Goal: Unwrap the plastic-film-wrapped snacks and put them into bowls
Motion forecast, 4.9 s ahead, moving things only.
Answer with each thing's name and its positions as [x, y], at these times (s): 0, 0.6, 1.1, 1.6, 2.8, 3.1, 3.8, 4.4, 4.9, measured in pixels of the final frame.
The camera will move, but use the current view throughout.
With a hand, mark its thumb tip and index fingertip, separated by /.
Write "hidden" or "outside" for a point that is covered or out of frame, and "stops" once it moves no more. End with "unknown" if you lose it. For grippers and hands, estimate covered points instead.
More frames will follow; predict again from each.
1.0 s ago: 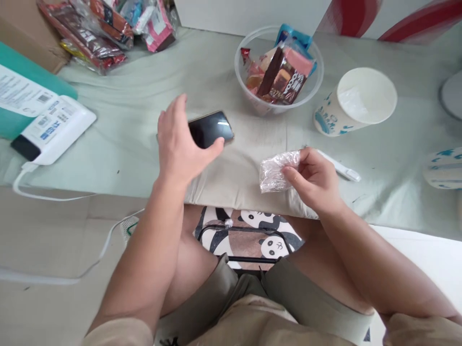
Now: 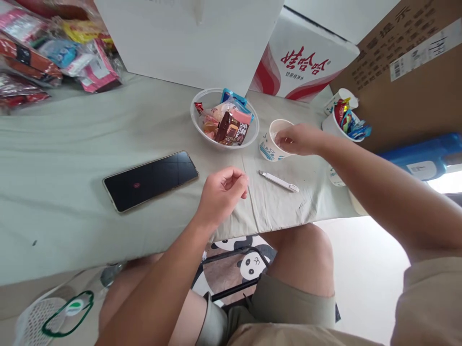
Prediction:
bundle of orange-brown snack packets: [29, 60] [29, 60] [43, 57] [225, 184] [229, 172] [229, 171] [231, 178] [230, 194] [237, 197]
clear plastic film sheet: [29, 60] [29, 60] [45, 57] [229, 182] [235, 173] [234, 168] [237, 181] [231, 211] [239, 207]
white utility knife: [279, 182] [279, 182] [279, 182] [279, 182] [251, 200] [267, 200] [278, 185] stops
left hand: [249, 178]/[246, 189] [19, 156]/[49, 175] outside/[17, 186] [221, 200]/[217, 169] [236, 179]/[229, 162] [234, 172]/[225, 160] [231, 175]/[230, 167] [230, 175]/[234, 171] [242, 215]/[250, 180]
right hand: [277, 147]/[279, 146] [86, 88]/[77, 77] [18, 65]/outside unknown

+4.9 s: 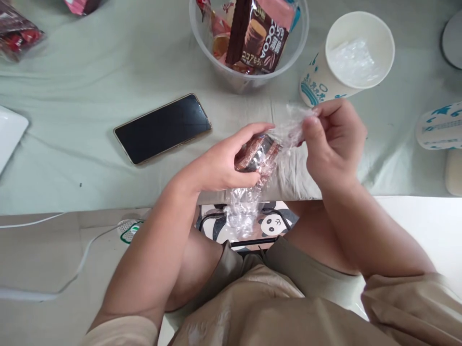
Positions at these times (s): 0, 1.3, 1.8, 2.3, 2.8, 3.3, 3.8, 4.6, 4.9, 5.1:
bundle of orange-brown snack packets: [256, 156] [275, 142] [269, 167] hidden outside outside stops
clear plastic film sheet: [258, 168] [258, 130] [122, 126] [108, 117] [104, 113] [104, 135] [229, 208] [255, 205] [240, 191] [229, 177]
left hand: [260, 178]/[276, 132] [168, 36]/[199, 104] unknown
right hand: [301, 114]/[303, 126] [300, 109]/[261, 130] [269, 146]/[254, 129] unknown

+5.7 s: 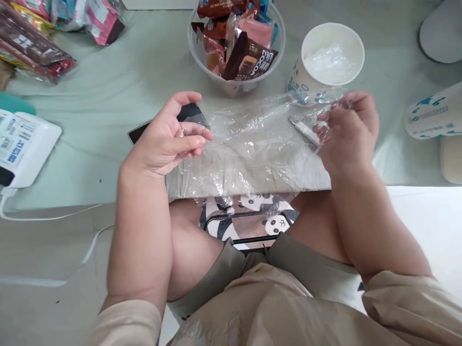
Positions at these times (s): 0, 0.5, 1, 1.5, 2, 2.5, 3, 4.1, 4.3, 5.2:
clear plastic film sheet: [256, 149] [229, 169] [257, 101] [252, 100] [237, 125] [250, 132] [252, 131] [259, 142] [255, 156] [258, 158]
left hand: [207, 140]/[198, 104] [215, 149]/[227, 103] [218, 110]/[220, 109] [188, 99]/[163, 78] [182, 104]/[168, 74] [207, 131]/[193, 95] [205, 126]/[195, 104] [216, 106]/[203, 114] [211, 109]/[201, 113] [221, 115]/[214, 138]
right hand: [334, 110]/[346, 106] [249, 158]/[259, 154] [332, 86]/[321, 102] [314, 132]/[370, 65] [299, 126]/[298, 115] [304, 124]/[317, 104] [303, 121]/[309, 104] [388, 76]/[372, 83] [386, 38]/[344, 69] [255, 144]/[268, 150]

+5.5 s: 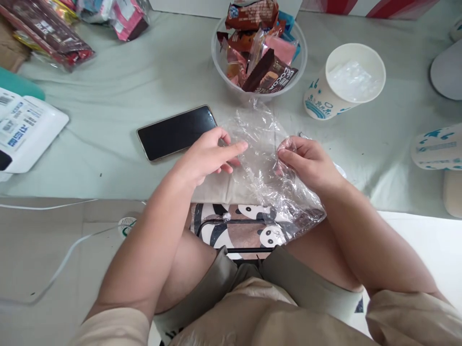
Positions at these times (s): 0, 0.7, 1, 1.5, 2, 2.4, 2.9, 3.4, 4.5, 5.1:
clear plastic film sheet: [271, 171] [270, 142] [270, 139] [268, 144] [277, 138] [275, 157] [271, 185] [272, 178] [268, 163] [278, 168]
left hand: [250, 145]/[230, 146] [228, 125]/[212, 124] [260, 133]/[242, 129] [249, 140]/[243, 146] [271, 144]/[248, 121] [264, 159]/[251, 153] [267, 184]/[263, 157] [259, 191]/[261, 177] [243, 165]/[253, 144] [264, 163]/[264, 156]
right hand: [269, 152]/[280, 161] [282, 139]/[293, 149] [280, 142]/[288, 152] [280, 139]/[289, 150] [304, 137]/[299, 148] [324, 136]/[324, 112] [290, 143]/[289, 137] [308, 143]/[302, 133] [340, 145]/[318, 112] [295, 156]/[290, 155]

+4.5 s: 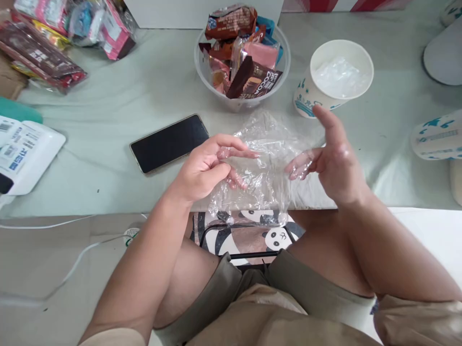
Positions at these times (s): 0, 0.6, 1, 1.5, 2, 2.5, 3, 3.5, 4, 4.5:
clear plastic film sheet: [260, 168] [270, 173] [264, 169] [257, 162] [265, 159] [260, 156] [263, 148] [269, 163] [266, 178] [270, 161]
left hand: [235, 172]/[243, 151] [255, 169]/[256, 162] [247, 169]/[250, 151] [246, 161]/[237, 158] [249, 150]/[246, 148] [250, 158]/[242, 152] [253, 170]/[248, 145] [230, 141]/[235, 158] [244, 163]/[250, 130] [259, 168]/[276, 161]
right hand: [329, 147]/[307, 113] [285, 160]/[281, 159] [279, 165]/[278, 146] [281, 158]/[285, 162] [287, 154]/[280, 138] [265, 168]/[271, 155] [276, 155]/[280, 143] [306, 146]/[284, 163] [260, 180]/[260, 148] [271, 161]/[278, 141]

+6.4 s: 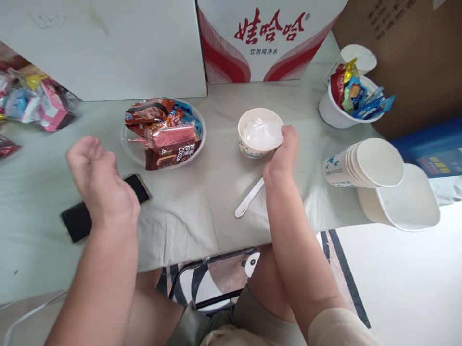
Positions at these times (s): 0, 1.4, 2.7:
bundle of orange-brown snack packets: [148, 114] [210, 117] [245, 124]
clear plastic bowl of snacks: [163, 135] [214, 142] [246, 150]
white bowl of colourful snacks: [349, 100] [349, 88] [340, 58]
left hand: [116, 153]/[99, 138] [207, 154]/[197, 139] [232, 157]/[226, 138]
right hand: [284, 132]/[289, 123] [360, 89]/[359, 93] [392, 79]/[364, 105]

